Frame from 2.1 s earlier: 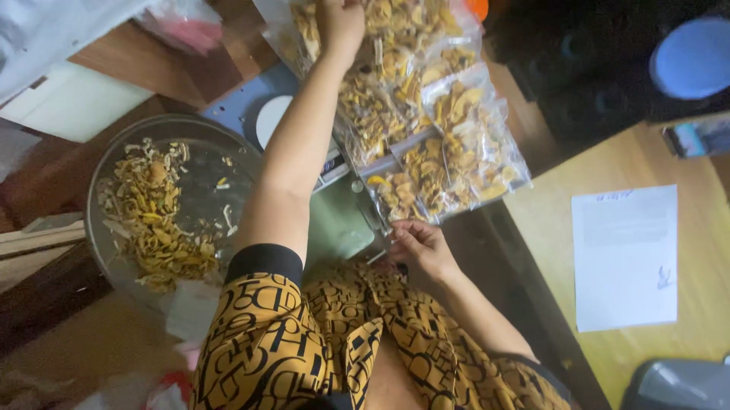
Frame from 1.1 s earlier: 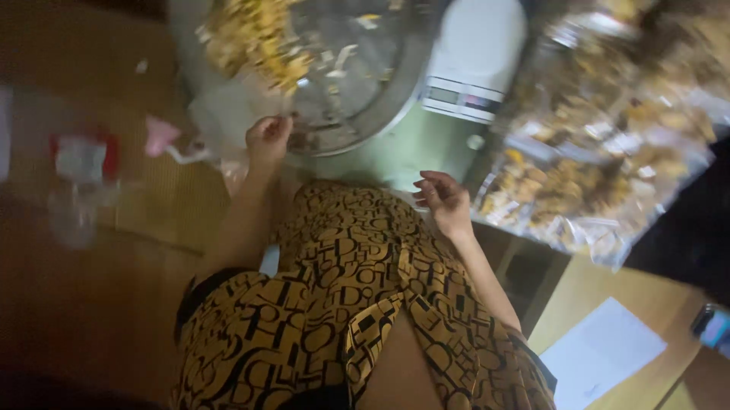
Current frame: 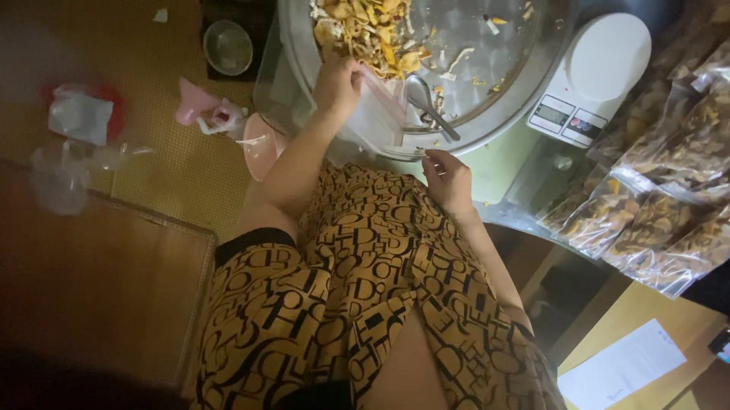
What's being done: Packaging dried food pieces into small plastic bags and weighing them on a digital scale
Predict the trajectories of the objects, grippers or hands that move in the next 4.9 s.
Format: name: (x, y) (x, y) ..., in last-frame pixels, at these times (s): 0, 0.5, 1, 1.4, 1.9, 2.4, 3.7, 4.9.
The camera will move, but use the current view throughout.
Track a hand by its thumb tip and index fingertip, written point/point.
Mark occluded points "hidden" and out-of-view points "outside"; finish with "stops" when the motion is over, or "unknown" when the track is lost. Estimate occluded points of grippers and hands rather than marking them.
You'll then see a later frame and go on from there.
stack of empty clear zip bags: (371, 110) (374, 122) (397, 101) (419, 107) (407, 115) (411, 104) (509, 79) (435, 132)
left hand: (356, 78)/(356, 74) (380, 92)/(387, 90) (386, 66)/(392, 64) (405, 103)/(407, 103) (403, 107)/(405, 107) (365, 88)/(366, 93) (340, 94)/(316, 77) (414, 48)/(413, 58)
right hand: (426, 162)/(428, 153) (421, 163)/(422, 151) (410, 115)/(437, 84) (450, 94)/(453, 91) (447, 116)/(473, 85) (450, 125)/(455, 105) (517, 89)/(516, 76) (450, 126)/(455, 127)

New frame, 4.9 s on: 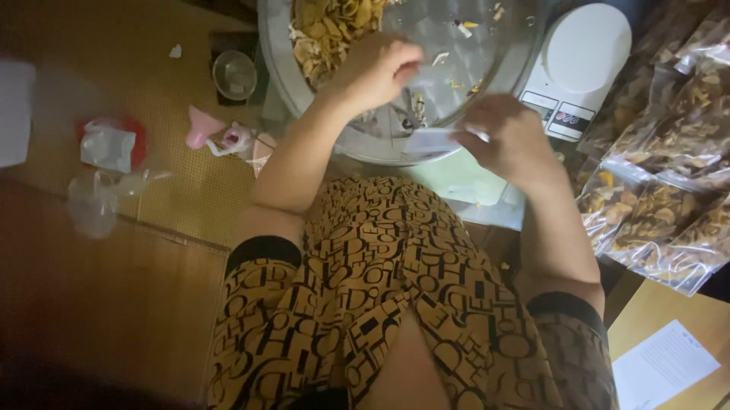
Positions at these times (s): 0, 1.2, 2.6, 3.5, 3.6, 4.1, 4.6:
metal spoon: (407, 112) (407, 112) (407, 112) (407, 112) (407, 112) (407, 112) (418, 80)
stack of empty clear zip bags: (439, 139) (516, 86) (469, 128) (420, 114) (419, 113) (328, 95) (322, 55)
left hand: (412, 60)/(412, 70) (378, 76)/(391, 66) (411, 73)/(417, 64) (409, 74)/(418, 83) (413, 73)/(426, 77) (310, 92)/(294, 74) (315, 52)/(296, 35)
right hand: (453, 131)/(458, 132) (529, 99)/(539, 87) (479, 130)/(475, 111) (437, 85)/(429, 51) (431, 85)/(427, 47) (413, 59)/(420, 50) (430, 110)/(444, 98)

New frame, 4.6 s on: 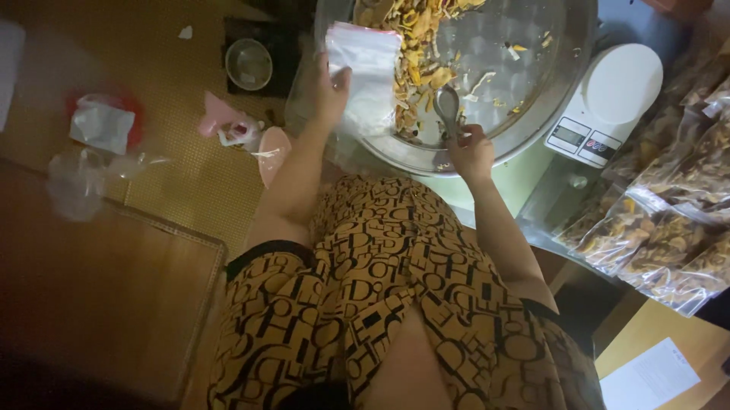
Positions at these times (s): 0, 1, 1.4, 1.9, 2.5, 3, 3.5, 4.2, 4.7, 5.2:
metal spoon: (449, 113) (464, 115) (410, 79) stops
stack of empty clear zip bags: (364, 80) (284, 55) stops
small clear zip bag: hidden (347, 79) (384, 93) (396, 108) (381, 111) (386, 118) (381, 116) (382, 118) (385, 124) (395, 126)
left hand: (346, 71)/(330, 53) (326, 50)/(331, 40) (374, 93)/(376, 86) (392, 136)/(393, 127) (394, 133)/(386, 137) (396, 129)/(386, 128) (392, 123)/(381, 136) (398, 138)/(384, 143) (393, 138)/(386, 139) (400, 145)/(405, 139)
right hand: (451, 139)/(466, 130) (485, 141)/(484, 135) (458, 135)/(484, 120) (401, 133)/(408, 116) (389, 144)/(389, 132) (394, 138)/(390, 140) (377, 142)/(386, 129) (394, 147)/(392, 147) (400, 142)/(397, 144) (397, 145)/(401, 141)

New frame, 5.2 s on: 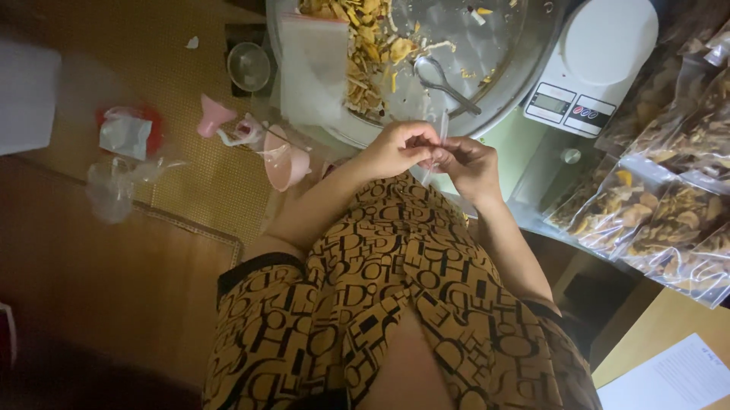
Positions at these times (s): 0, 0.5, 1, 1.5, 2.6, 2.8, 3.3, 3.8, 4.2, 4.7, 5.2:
metal spoon: (441, 83) (441, 83) (441, 83) (436, 82) (376, 97) (382, 75) (409, 58) (396, 86) (434, 90) (423, 14) (441, 16)
small clear zip bag: (427, 131) (420, 126) (408, 122) (321, 129) (300, 153) (309, 157) (340, 122) (372, 101) (359, 108) (361, 121) (372, 108)
left hand: (434, 150)/(438, 143) (427, 136)/(425, 132) (387, 135)/(391, 107) (311, 118)/(316, 110) (283, 153)/(286, 131) (292, 154)/(294, 131) (336, 118)/(335, 95) (371, 91)/(367, 80) (353, 109)/(351, 87) (357, 119)/(358, 104) (371, 107)/(366, 75)
right hand: (432, 150)/(435, 145) (436, 137)/(436, 138) (438, 134)/(439, 132) (454, 115)/(479, 91) (403, 84)/(405, 84) (416, 60)/(410, 62) (439, 38)/(434, 34) (430, 97)/(425, 100) (464, 71)/(463, 78) outside (473, 8)/(465, 8)

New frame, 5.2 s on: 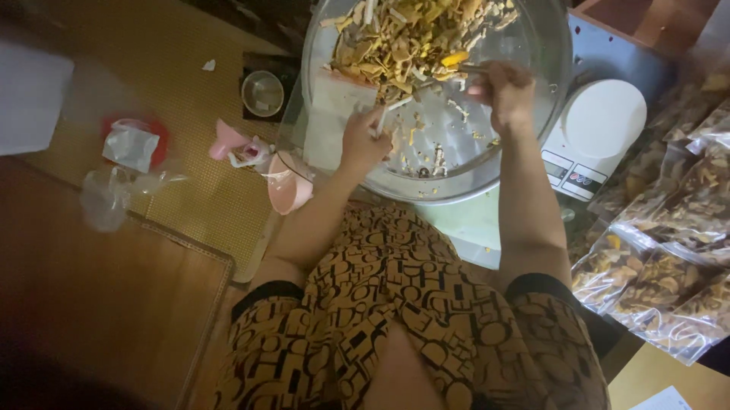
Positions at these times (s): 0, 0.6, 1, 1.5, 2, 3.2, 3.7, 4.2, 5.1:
metal spoon: (462, 67) (428, 120) (534, 21) (468, 40) (480, 68) (501, 56) (433, 85) (448, 100) (527, 42)
small clear zip bag: (387, 139) (401, 128) (390, 144) (381, 157) (398, 137) (391, 143) (388, 152) (392, 132) (393, 160)
left hand: (387, 138)/(385, 108) (398, 123)/(403, 103) (381, 133)/(386, 116) (371, 148)/(376, 133) (395, 131)/(397, 113) (381, 145)/(383, 130) (376, 150)/(377, 133) (383, 130)/(384, 119) (380, 159)/(380, 141)
right hand: (491, 65)/(483, 63) (452, 158)/(452, 134) (549, 47)/(547, 38) (483, 44)/(473, 44) (512, 70)/(505, 69) (500, 92)/(506, 73) (445, 89)/(440, 81) (472, 99)/(462, 95) (525, 64)/(517, 57)

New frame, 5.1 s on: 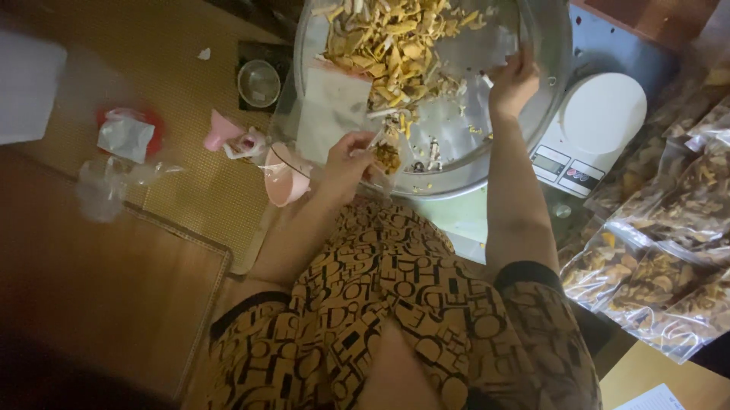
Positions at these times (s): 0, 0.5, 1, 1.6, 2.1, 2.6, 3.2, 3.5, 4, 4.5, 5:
metal spoon: (521, 34) (426, 74) (453, 89) (413, 138) (490, 73) (435, 103) (441, 141) (470, 118) (459, 134) (499, 100) (499, 100)
small clear zip bag: (386, 158) (383, 157) (395, 138) (399, 140) (379, 148) (374, 148) (406, 129) (401, 118) (409, 102) (468, 123) (593, 91)
left hand: (372, 157)/(372, 138) (368, 150)/(368, 138) (383, 136)/(385, 118) (388, 130)/(388, 112) (362, 144)/(363, 128) (358, 149)/(357, 129) (393, 126)/(393, 108) (386, 111)/(386, 91) (396, 93)/(391, 70) (424, 126)/(425, 105) (409, 141)/(413, 132)
right hand: (519, 57)/(511, 50) (440, 65)/(434, 68) (489, 84)/(477, 82) (440, 151)/(436, 145) (503, 97)/(501, 82) (451, 103)/(445, 97) (470, 148)/(458, 131) (500, 147)/(497, 125) (466, 145)/(477, 126) (491, 130)/(487, 127) (590, 129)/(589, 122)

